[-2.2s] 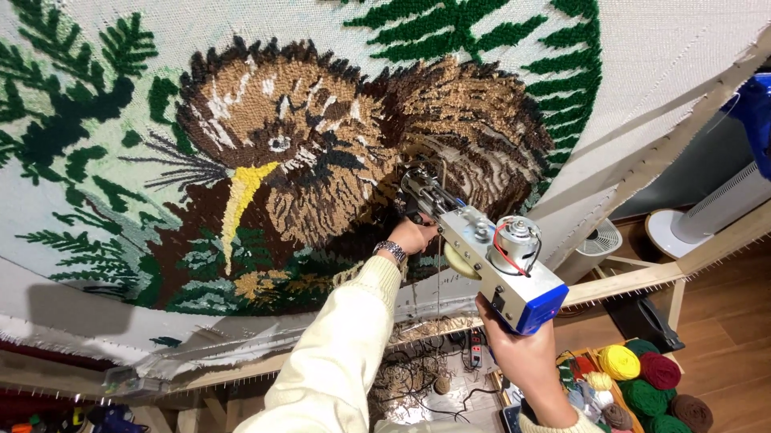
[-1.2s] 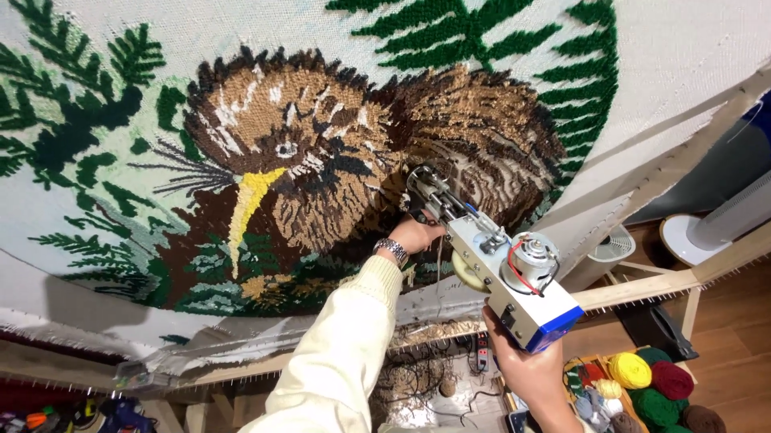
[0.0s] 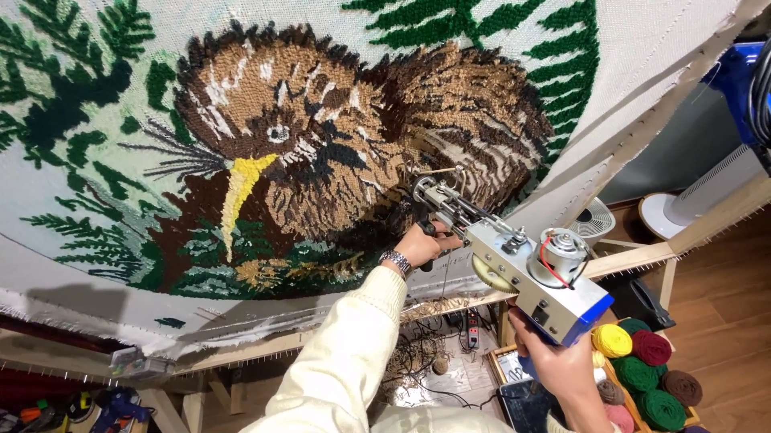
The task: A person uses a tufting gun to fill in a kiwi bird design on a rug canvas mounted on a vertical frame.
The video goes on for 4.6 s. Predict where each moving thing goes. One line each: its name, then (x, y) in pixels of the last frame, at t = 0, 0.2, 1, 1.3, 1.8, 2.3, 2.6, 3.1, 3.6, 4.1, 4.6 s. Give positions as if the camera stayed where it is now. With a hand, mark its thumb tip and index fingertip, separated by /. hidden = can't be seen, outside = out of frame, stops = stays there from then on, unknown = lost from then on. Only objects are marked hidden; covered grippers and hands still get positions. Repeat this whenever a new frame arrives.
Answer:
silver and blue tufting gun: (512, 262) (509, 260) (479, 235) (482, 239) (489, 246) (530, 271) (520, 273) (507, 259) (494, 239) (486, 231) (484, 232)
left hand: (442, 253)/(451, 231) (461, 241)/(448, 227) (440, 209)/(420, 231) (438, 208)/(417, 230) (442, 216)/(434, 215) (465, 233)/(463, 229) (466, 245)/(456, 234) (458, 235)/(455, 234) (454, 226)/(446, 229) (442, 212)/(429, 222) (440, 205)/(423, 224)
right hand: (512, 322)/(524, 303) (507, 317)/(523, 296) (477, 288)/(504, 261) (470, 289)/(488, 263) (474, 287)/(499, 276) (519, 319)/(530, 340) (512, 326)/(517, 327) (502, 315)/(517, 297) (491, 289)/(510, 259) (488, 282)/(505, 254) (491, 290)/(500, 253)

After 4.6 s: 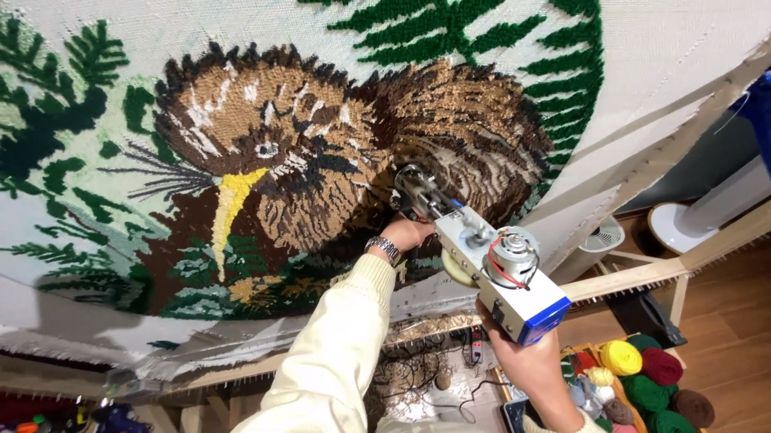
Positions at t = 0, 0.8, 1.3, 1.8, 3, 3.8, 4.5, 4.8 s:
silver and blue tufting gun: (482, 257) (547, 287) (526, 288) (497, 262) (529, 269) (525, 281) (485, 254) (485, 255)
left hand: (438, 225)/(420, 246) (471, 258)/(468, 257) (471, 272)/(461, 260) (455, 243)/(450, 239) (456, 240)/(453, 239) (470, 265)/(462, 257) (447, 232)/(444, 239) (443, 230)/(441, 232)
right hand: (488, 325)/(498, 284) (540, 345)/(553, 346) (527, 347)/(531, 330) (500, 326)/(519, 290) (526, 324)/(547, 297) (524, 346)/(533, 337) (483, 326)/(502, 293) (479, 320)/(505, 287)

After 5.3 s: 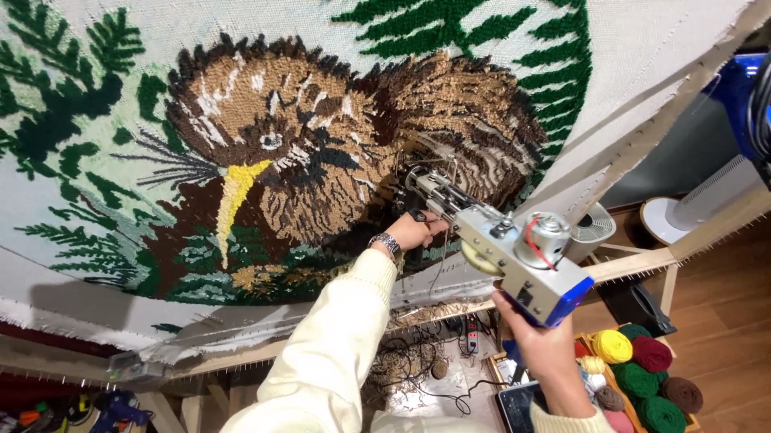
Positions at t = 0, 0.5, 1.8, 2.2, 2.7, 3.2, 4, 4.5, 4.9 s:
silver and blue tufting gun: (502, 247) (532, 274) (557, 274) (541, 272) (537, 272) (515, 264) (480, 253) stops
left hand: (449, 223)/(436, 233) (474, 253)/(462, 239) (394, 184)/(393, 169) (388, 185)/(386, 182) (384, 177)/(384, 171) (393, 202)/(386, 213) (429, 225)/(432, 232) (409, 220)/(408, 229) (409, 217)/(404, 233)
right hand: (493, 300)/(510, 283) (525, 331)/(536, 316) (551, 327)/(557, 315) (538, 328)/(547, 315) (535, 330)/(545, 315) (514, 321)/(522, 304) (469, 309)/(492, 285) (466, 298)/(493, 278) (465, 297)/(499, 281)

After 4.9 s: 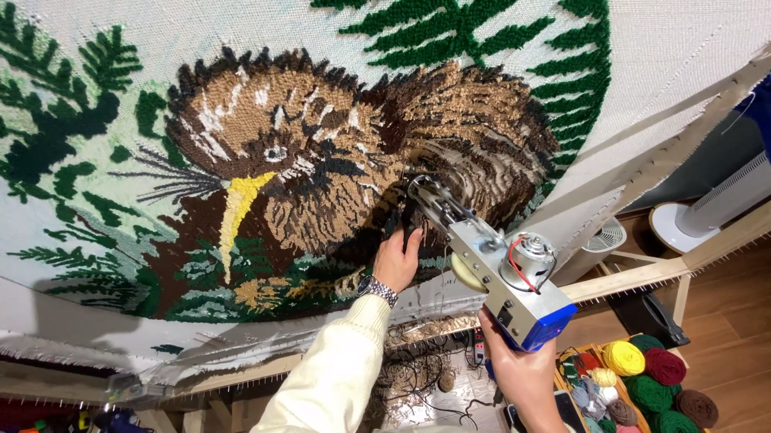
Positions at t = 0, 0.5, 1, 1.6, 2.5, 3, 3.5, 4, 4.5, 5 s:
silver and blue tufting gun: (493, 263) (501, 268) (542, 297) (524, 295) (552, 308) (551, 311) (544, 307) (529, 299) (529, 298) (524, 293)
left hand: (418, 232)/(412, 248) (422, 233)/(417, 245) (470, 257)/(473, 256) (468, 267)/(455, 255) (440, 231)/(429, 219) (408, 196)/(406, 187) (408, 222)/(414, 233) (465, 264)/(454, 258) (468, 265)/(459, 264) (467, 265)/(454, 256)
right hand: (480, 319)/(515, 300) (489, 319)/(514, 298) (532, 356)/(543, 360) (518, 361)/(529, 351) (540, 368)/(553, 355) (540, 370)/(551, 353) (535, 365)/(541, 356) (524, 362)/(527, 345) (521, 359)/(528, 353) (518, 354)/(524, 353)

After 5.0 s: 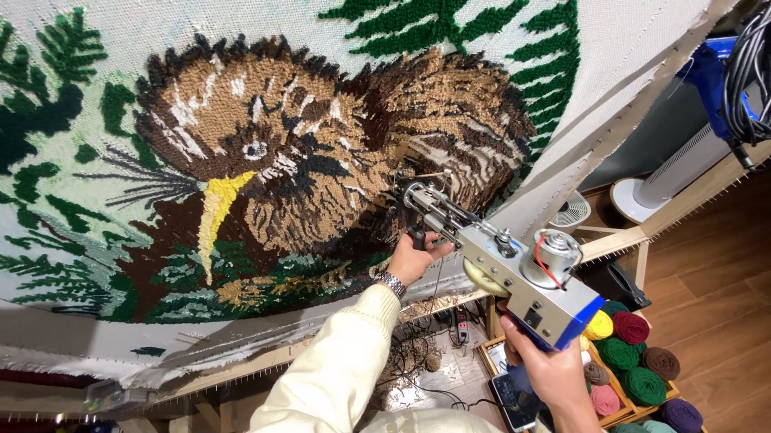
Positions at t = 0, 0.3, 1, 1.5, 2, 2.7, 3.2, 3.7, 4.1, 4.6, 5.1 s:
silver and blue tufting gun: (506, 266) (490, 245) (481, 237) (486, 239) (479, 241) (484, 242) (512, 256) (550, 271) (566, 274) (550, 269) (503, 258)
left hand: (451, 244)/(437, 237) (440, 228)/(436, 225) (430, 217)/(425, 211) (437, 215)/(427, 221) (433, 214)/(420, 208) (433, 211)/(422, 205) (457, 230)/(439, 223) (464, 242)/(457, 219) (385, 169)/(387, 155) (380, 176)/(382, 175) (392, 194)/(384, 205)
right hand: (503, 323)/(509, 322) (484, 304)/(500, 290) (473, 293)/(486, 273) (482, 294)/(495, 270) (470, 292)/(476, 289) (473, 290)/(482, 284) (507, 308)/(515, 303) (542, 329)/(548, 321) (557, 330)/(562, 321) (543, 329)/(548, 315) (499, 321)/(510, 303)

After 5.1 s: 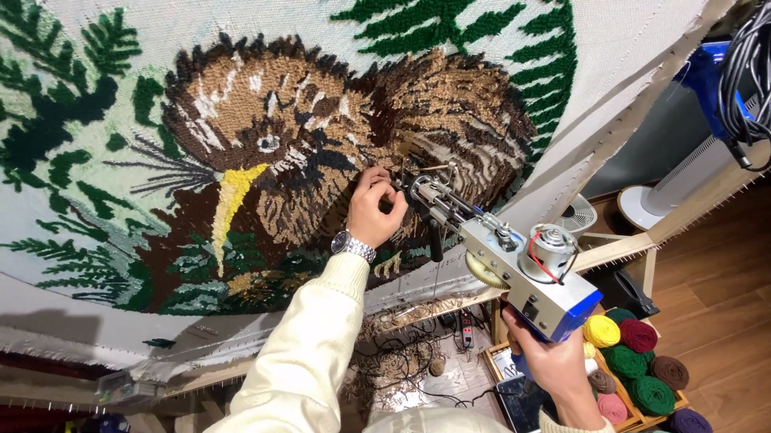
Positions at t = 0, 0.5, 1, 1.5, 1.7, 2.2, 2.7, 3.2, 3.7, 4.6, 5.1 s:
silver and blue tufting gun: (508, 259) (503, 262) (476, 250) (482, 249) (480, 246) (477, 243) (484, 248) (535, 271) (558, 278) (556, 275) (550, 280)
left hand: (401, 195)/(392, 205) (400, 195)/(391, 205) (427, 220)/(408, 204) (405, 221)/(396, 220) (403, 217)/(392, 215) (402, 212)/(389, 230) (411, 213)/(402, 228) (467, 237)/(470, 239) (477, 248)/(473, 247) (398, 171)/(397, 168) (473, 255)/(463, 240)
right hand: (505, 319)/(515, 303) (498, 322)/(522, 300) (471, 316)/(484, 290) (469, 300)/(499, 279) (467, 295)/(502, 269) (463, 292)/(488, 269) (474, 303)/(489, 279) (526, 326)/(539, 310) (545, 331)/(558, 346) (547, 326)/(555, 312) (544, 331)/(553, 319)

